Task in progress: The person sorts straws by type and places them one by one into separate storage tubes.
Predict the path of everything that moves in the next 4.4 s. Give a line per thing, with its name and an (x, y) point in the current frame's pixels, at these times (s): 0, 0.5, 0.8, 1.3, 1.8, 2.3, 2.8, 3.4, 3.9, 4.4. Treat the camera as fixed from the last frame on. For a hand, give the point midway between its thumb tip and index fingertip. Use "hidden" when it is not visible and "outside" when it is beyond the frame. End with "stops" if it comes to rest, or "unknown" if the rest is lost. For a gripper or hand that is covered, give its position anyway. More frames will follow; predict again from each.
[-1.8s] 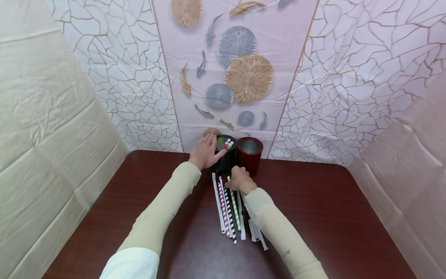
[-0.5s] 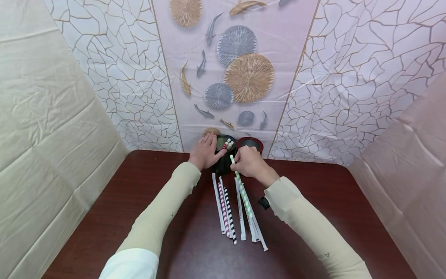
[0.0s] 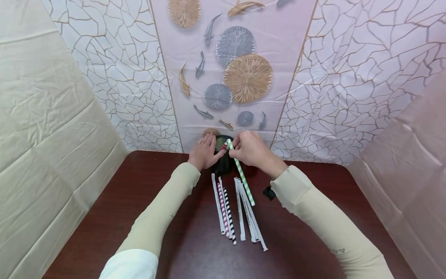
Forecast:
green and white striped straw: (241, 174) (238, 145) (235, 124) (230, 103) (226, 123) hidden hidden hidden hidden hidden
right hand: (237, 150) (236, 122) (235, 100) (236, 88) (233, 108) (232, 113) (236, 121) (238, 147) (235, 166) (231, 184)

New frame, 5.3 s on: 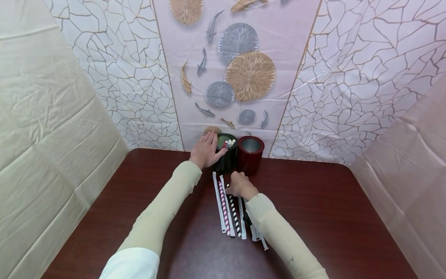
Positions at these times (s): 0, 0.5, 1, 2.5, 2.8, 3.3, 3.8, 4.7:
black and white striped straw: (234, 212) (233, 210) (235, 207) (243, 184) (242, 168) (238, 136) (233, 109) (220, 143)
right hand: (233, 190) (232, 188) (232, 184) (240, 161) (240, 145) (238, 111) (240, 87) (234, 113)

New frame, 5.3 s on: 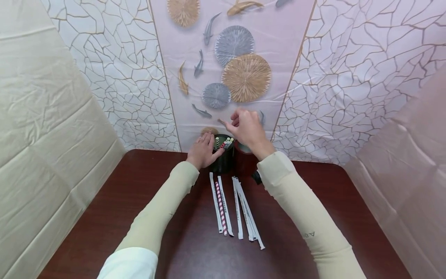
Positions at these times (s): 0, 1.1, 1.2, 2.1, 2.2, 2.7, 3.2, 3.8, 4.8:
pink and white striped straw: (221, 208) (221, 208) (221, 208) (222, 208) (222, 208) (224, 207) (226, 205) (234, 194) (231, 126)
right hand: (233, 122) (222, 170) (222, 173) (223, 187) (223, 186) (221, 184) (225, 179) (231, 172) (236, 105)

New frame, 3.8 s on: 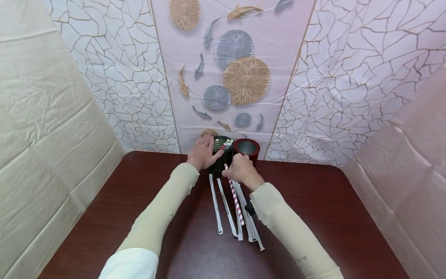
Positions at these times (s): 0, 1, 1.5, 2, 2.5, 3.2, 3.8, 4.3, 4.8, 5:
pink and white striped straw: (234, 195) (232, 127) (228, 110) (223, 126) hidden hidden hidden hidden hidden hidden
right hand: (230, 174) (236, 107) (236, 96) (231, 112) (232, 119) (255, 123) (255, 141) (255, 147) unknown

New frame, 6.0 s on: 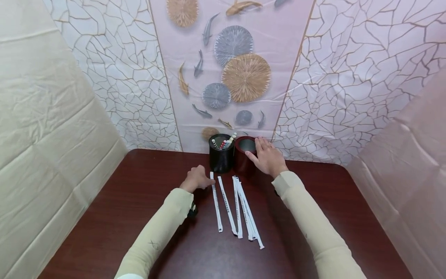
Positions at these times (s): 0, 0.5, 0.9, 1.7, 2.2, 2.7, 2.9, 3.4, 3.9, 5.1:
white paper-wrapped straw: (216, 202) (216, 202) (216, 202) (215, 199) (208, 183) (211, 148) (216, 133) (235, 110) (245, 125) (246, 146)
left hand: (215, 181) (218, 183) (219, 182) (218, 178) (211, 162) (212, 131) (217, 118) (237, 95) (247, 114) (220, 154)

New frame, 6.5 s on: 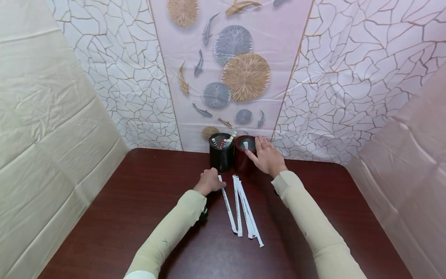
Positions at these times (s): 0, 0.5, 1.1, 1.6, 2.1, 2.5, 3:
white paper-wrapped straw with print: (226, 204) (226, 204) (223, 202) (213, 191) (212, 166) (223, 136) (235, 114)
left hand: (226, 182) (226, 181) (224, 178) (216, 167) (215, 143) (226, 115) (237, 96)

